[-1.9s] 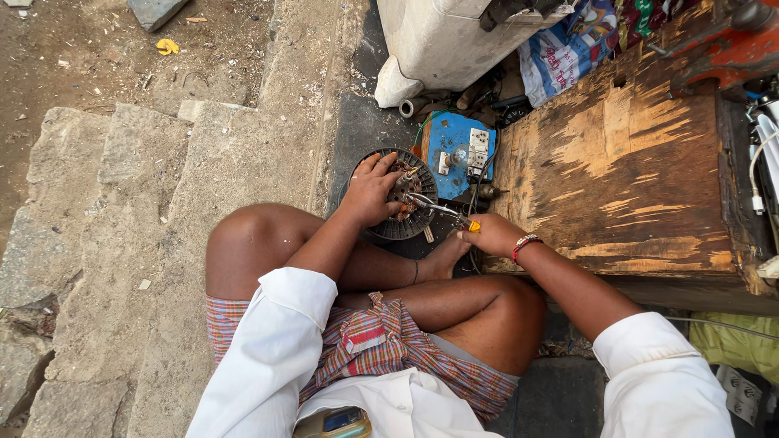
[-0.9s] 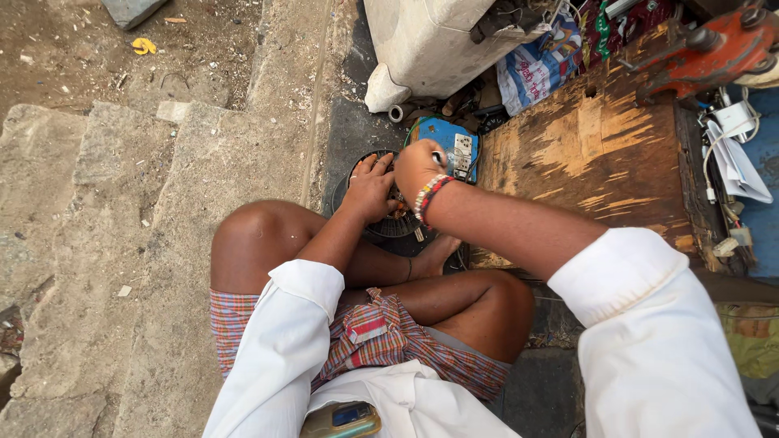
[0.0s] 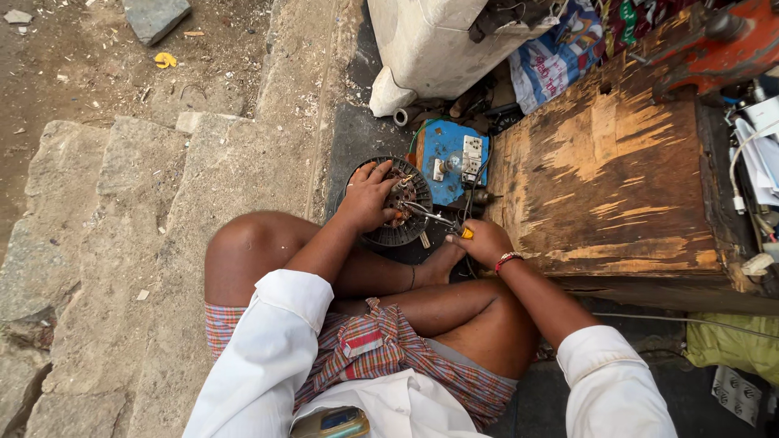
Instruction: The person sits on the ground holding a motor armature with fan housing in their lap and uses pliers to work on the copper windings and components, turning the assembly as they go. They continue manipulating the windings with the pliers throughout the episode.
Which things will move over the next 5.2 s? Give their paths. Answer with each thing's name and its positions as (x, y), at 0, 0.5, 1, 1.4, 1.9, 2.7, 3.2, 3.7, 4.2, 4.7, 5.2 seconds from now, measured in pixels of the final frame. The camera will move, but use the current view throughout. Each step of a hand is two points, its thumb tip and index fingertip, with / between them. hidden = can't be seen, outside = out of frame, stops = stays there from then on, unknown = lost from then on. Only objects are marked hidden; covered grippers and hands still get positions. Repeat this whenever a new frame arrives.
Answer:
round motor armature with copper windings and black finned housing: (388, 202) (382, 203) (381, 201) (381, 201) (381, 206) (378, 205) (379, 204) (379, 203) (376, 201) (370, 200) (368, 200)
pliers with yellow and red handles: (447, 223) (429, 231) (430, 228) (436, 225) (432, 215) (446, 237) (438, 239) (437, 244) (435, 241) (427, 241) (425, 239)
left hand: (398, 216)/(401, 175) (390, 215)/(389, 176) (386, 199)/(387, 173) (383, 197)/(391, 173) (374, 202)/(355, 155) (385, 203)/(386, 187) (376, 203)/(372, 176) (378, 199)/(374, 182) (392, 234)/(393, 209) (386, 216)/(381, 217) (380, 222)/(379, 215)
right hand: (444, 238)/(466, 235) (423, 247)/(434, 257) (422, 247)/(437, 250) (446, 231)/(457, 228) (427, 237)/(445, 245) (446, 261)/(453, 268) (446, 266)/(450, 256) (451, 267)/(451, 253) (448, 264)/(449, 252) (441, 263)/(441, 254) (441, 260)/(442, 254)

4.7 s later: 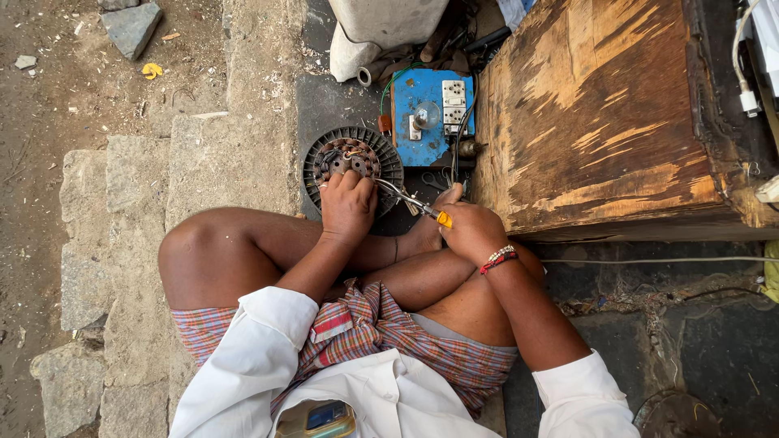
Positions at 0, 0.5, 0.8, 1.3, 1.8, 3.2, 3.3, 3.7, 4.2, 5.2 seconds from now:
left hand: (374, 187)/(369, 188) (370, 194)/(366, 187) (372, 194)/(370, 185) (351, 172)/(343, 134) (364, 168)/(351, 139) (364, 166)/(359, 143) (363, 165)/(360, 139) (359, 165)/(361, 139) (363, 164)/(362, 141) (373, 155)/(369, 134)

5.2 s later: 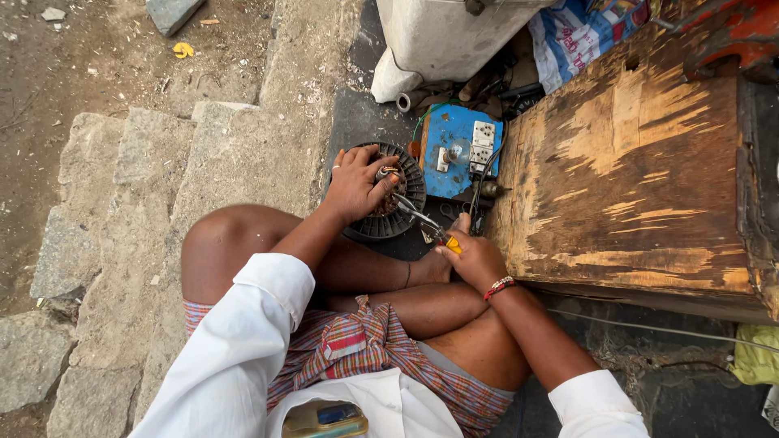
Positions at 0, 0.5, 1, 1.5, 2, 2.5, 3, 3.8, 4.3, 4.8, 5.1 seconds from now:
pliers with yellow and red handles: (433, 226) (440, 222) (432, 228) (437, 222) (438, 228) (437, 226) (440, 223) (437, 214) (449, 217) (451, 220) (456, 219)
right hand: (438, 250)/(447, 238) (445, 245)/(453, 233) (434, 253)/(443, 243) (440, 245)/(452, 232) (446, 264)/(446, 254) (443, 248)/(456, 255) (445, 242)/(467, 238) (447, 240)/(448, 243) (455, 245)/(464, 248) (453, 250)/(464, 250) (462, 247)/(472, 235)

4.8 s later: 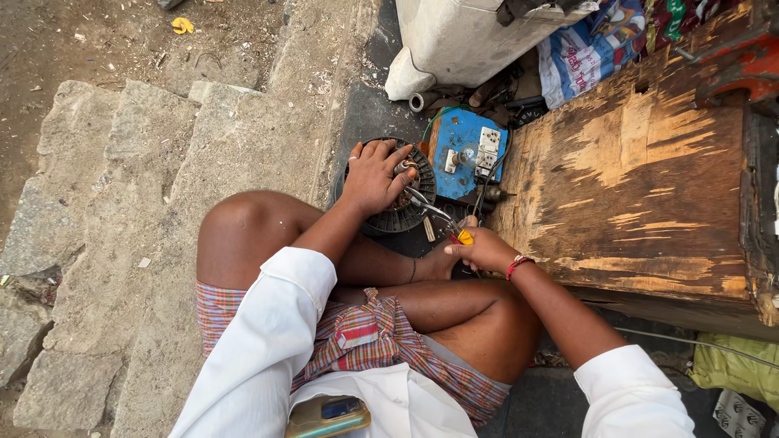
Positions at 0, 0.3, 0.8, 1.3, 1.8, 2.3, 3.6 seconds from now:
pliers with yellow and red handles: (448, 221) (453, 221) (460, 211) (456, 222) (451, 225) (447, 226) (462, 219)
right hand: (448, 251)/(459, 251) (457, 248)/(467, 237) (490, 232)/(497, 225) (458, 246)/(472, 232) (450, 249)/(460, 243) (446, 251)/(459, 246) (467, 238)/(483, 236)

